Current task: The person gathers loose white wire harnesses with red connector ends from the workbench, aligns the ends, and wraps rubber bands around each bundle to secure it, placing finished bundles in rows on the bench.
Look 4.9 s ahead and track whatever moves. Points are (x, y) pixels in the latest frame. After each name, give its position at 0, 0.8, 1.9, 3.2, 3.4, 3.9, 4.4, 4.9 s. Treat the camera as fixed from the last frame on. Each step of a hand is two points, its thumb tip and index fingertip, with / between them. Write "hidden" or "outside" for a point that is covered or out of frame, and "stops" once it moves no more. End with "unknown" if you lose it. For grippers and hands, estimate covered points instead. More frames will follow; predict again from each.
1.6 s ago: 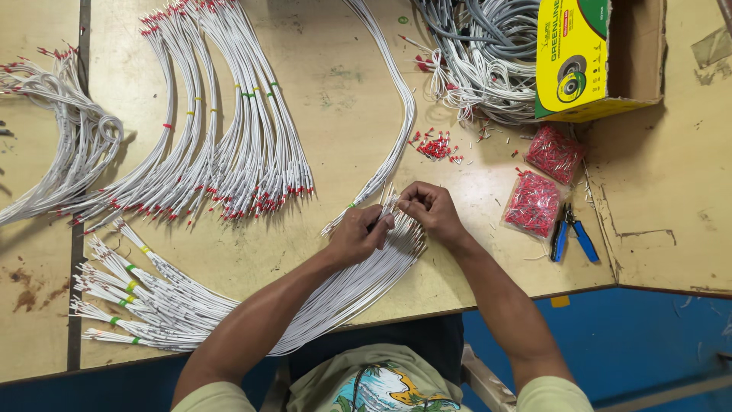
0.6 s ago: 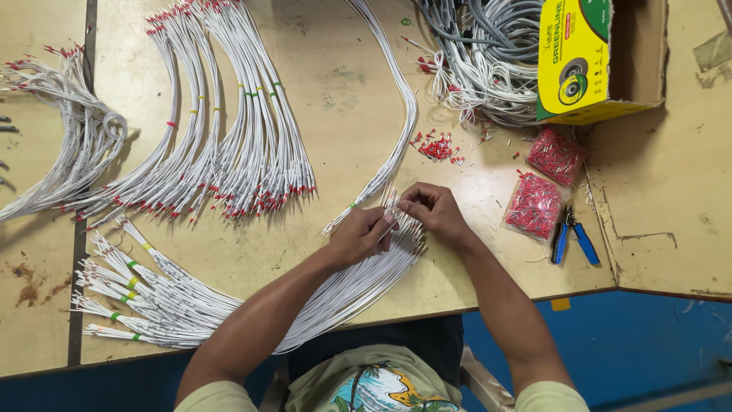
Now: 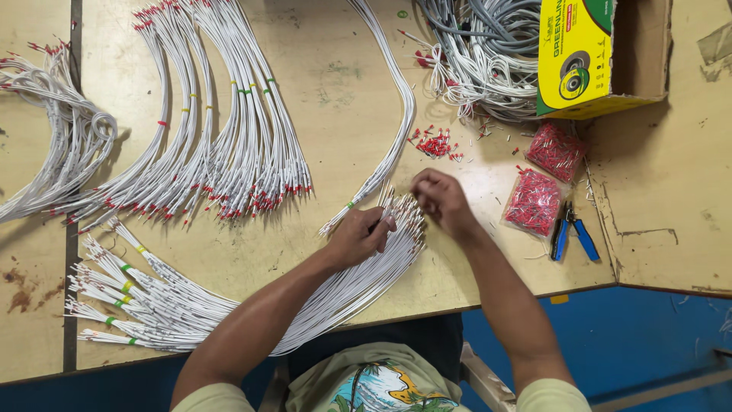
right hand: (423, 186)/(417, 189) (421, 186)/(423, 190) (401, 207)/(403, 207) (399, 207)/(402, 206) (429, 182)/(427, 185) (406, 200)/(403, 199) (444, 178)/(443, 181) (405, 209)/(401, 204)

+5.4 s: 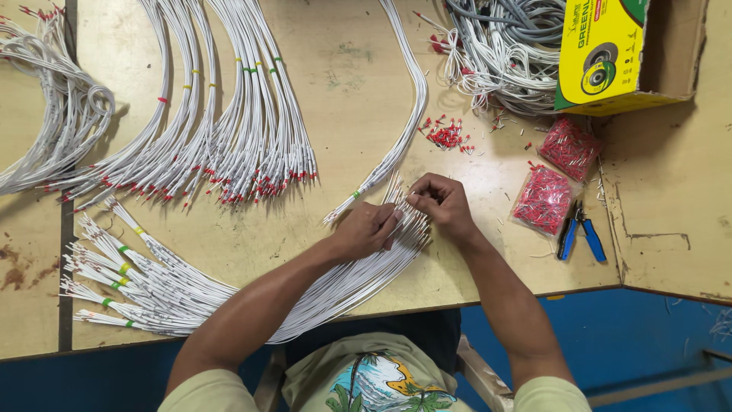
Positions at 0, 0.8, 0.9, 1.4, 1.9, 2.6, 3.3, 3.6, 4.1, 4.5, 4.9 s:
left hand: (402, 212)/(392, 230) (402, 209)/(402, 230) (403, 210)/(402, 231) (406, 214)/(395, 233) (404, 214)/(397, 234) (400, 224)/(408, 225) (400, 232)/(388, 236) (401, 234)/(391, 237) (398, 219)/(400, 230) (389, 205)/(400, 221) (393, 213)/(398, 219)
right hand: (411, 198)/(413, 199) (445, 173)/(436, 177) (431, 178)/(423, 180) (407, 204)/(409, 203) (491, 149)/(490, 160) (461, 152)/(456, 170) (457, 153)/(452, 172) (455, 154)/(451, 173) (455, 153)/(449, 172) (453, 153)/(446, 173) (468, 146)/(459, 170)

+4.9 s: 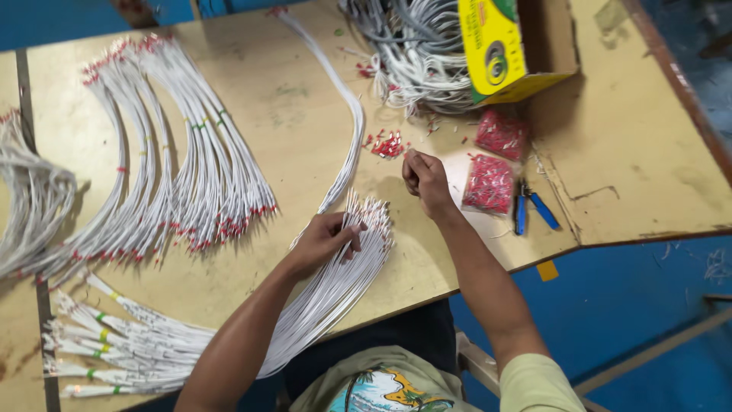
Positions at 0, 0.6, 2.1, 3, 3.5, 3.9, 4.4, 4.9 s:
large bunch of white wires with stripped ends: (302, 319) (303, 320) (304, 319) (305, 314) (313, 314) (319, 313) (310, 311) (312, 315)
pile of loose red connectors: (388, 147) (388, 147) (387, 146) (387, 160) (391, 172) (389, 170) (400, 183) (406, 181)
left hand: (357, 227)/(364, 232) (362, 231)/(356, 242) (354, 224)/(357, 230) (354, 197)/(359, 202) (372, 203)/(376, 208) stops
right hand: (413, 152)/(411, 176) outside/(586, 23) (375, 152)/(388, 125) (368, 160)/(369, 156) (374, 168)/(377, 163) (371, 171)/(380, 157) (386, 172)/(388, 169) (381, 160)/(398, 132)

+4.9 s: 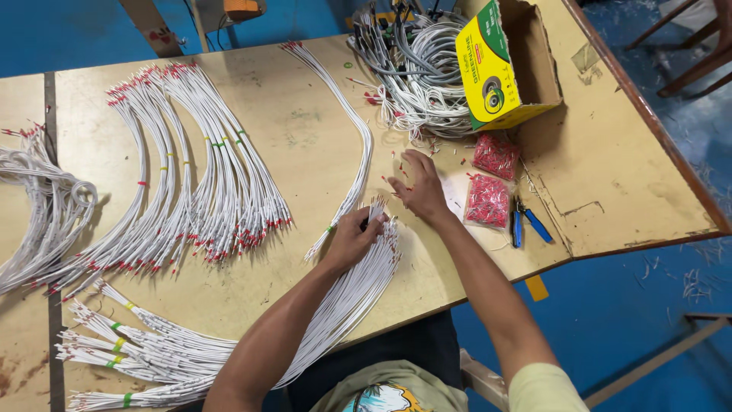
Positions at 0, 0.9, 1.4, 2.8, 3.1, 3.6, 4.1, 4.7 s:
large bunch of white wires with stripped ends: (321, 327) (323, 322) (323, 328) (327, 321) (325, 315) stops
left hand: (381, 216)/(385, 223) (378, 218)/(380, 224) (381, 220)/(384, 226) (381, 220)/(383, 226) (378, 220)/(381, 223) (371, 218)/(376, 214) (368, 224)/(368, 229) (369, 226)/(361, 237)
right hand: (387, 179)/(402, 154) (384, 193)/(386, 189) (432, 213)/(426, 222) (432, 181)/(448, 166) (418, 189)/(429, 176) (401, 187)/(407, 180) (400, 190)/(404, 187) (404, 193)/(408, 190)

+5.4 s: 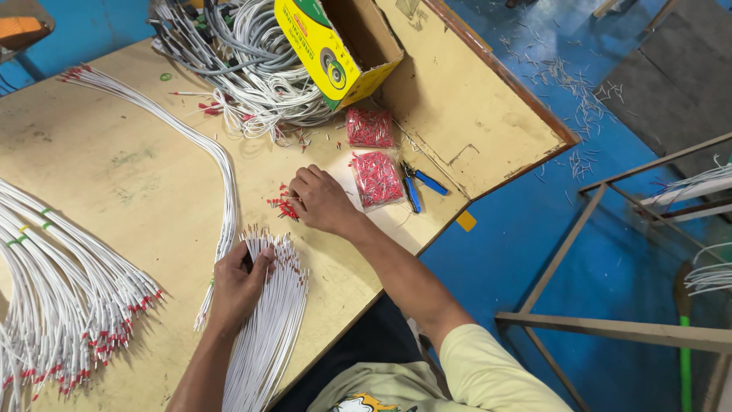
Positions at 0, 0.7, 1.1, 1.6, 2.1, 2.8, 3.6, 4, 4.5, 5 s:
large bunch of white wires with stripped ends: (256, 368) (258, 369) (255, 381) (276, 333) (289, 326) (251, 382) (256, 363) (255, 374) (251, 380) (248, 364)
pile of loose red connectors: (288, 206) (288, 205) (294, 200) (294, 189) (296, 188) (292, 203) (288, 205) stops
left hand: (270, 250)/(267, 263) (272, 251)/(272, 259) (279, 251)/(274, 252) (293, 220)/(290, 217) (295, 220)/(289, 211) (278, 249)/(266, 261) (269, 254)/(262, 269) (271, 252)/(268, 262) (272, 250)/(262, 265) (264, 249)/(263, 256)
right hand: (292, 201)/(296, 196) (294, 201)/(298, 197) (289, 198)/(290, 201) (283, 184)/(297, 180) (296, 182)/(307, 178) (302, 188)/(303, 186) (298, 206)/(303, 200) (299, 204)/(304, 199) (298, 195)/(301, 192) (289, 194)/(292, 189)

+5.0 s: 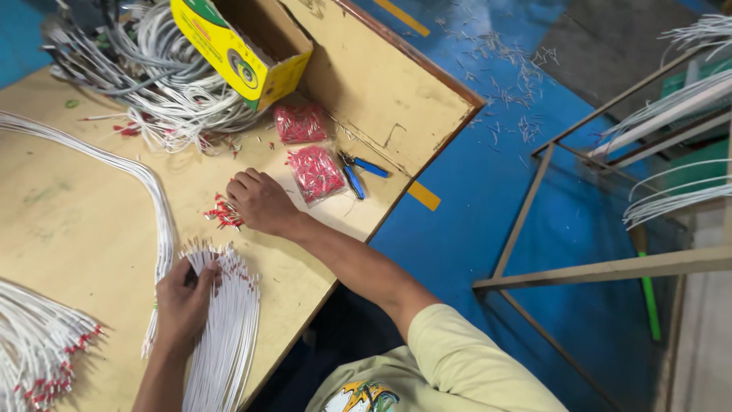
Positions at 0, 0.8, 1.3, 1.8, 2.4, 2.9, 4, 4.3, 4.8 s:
large bunch of white wires with stripped ends: (215, 382) (218, 381) (218, 376) (218, 374) (220, 370) (220, 400) stops
left hand: (213, 263)/(214, 271) (215, 264)/(214, 273) (213, 264)/(213, 272) (213, 271)/(212, 277) (216, 273)/(214, 283) (229, 264)/(222, 270) stops
right hand: (229, 203)/(231, 198) (223, 199)/(226, 193) (226, 205)/(217, 195) (223, 201)/(220, 193) (221, 206)/(221, 199) (233, 222)/(228, 218) (238, 223)/(233, 220) (237, 229)/(236, 225) (261, 215)/(262, 206)

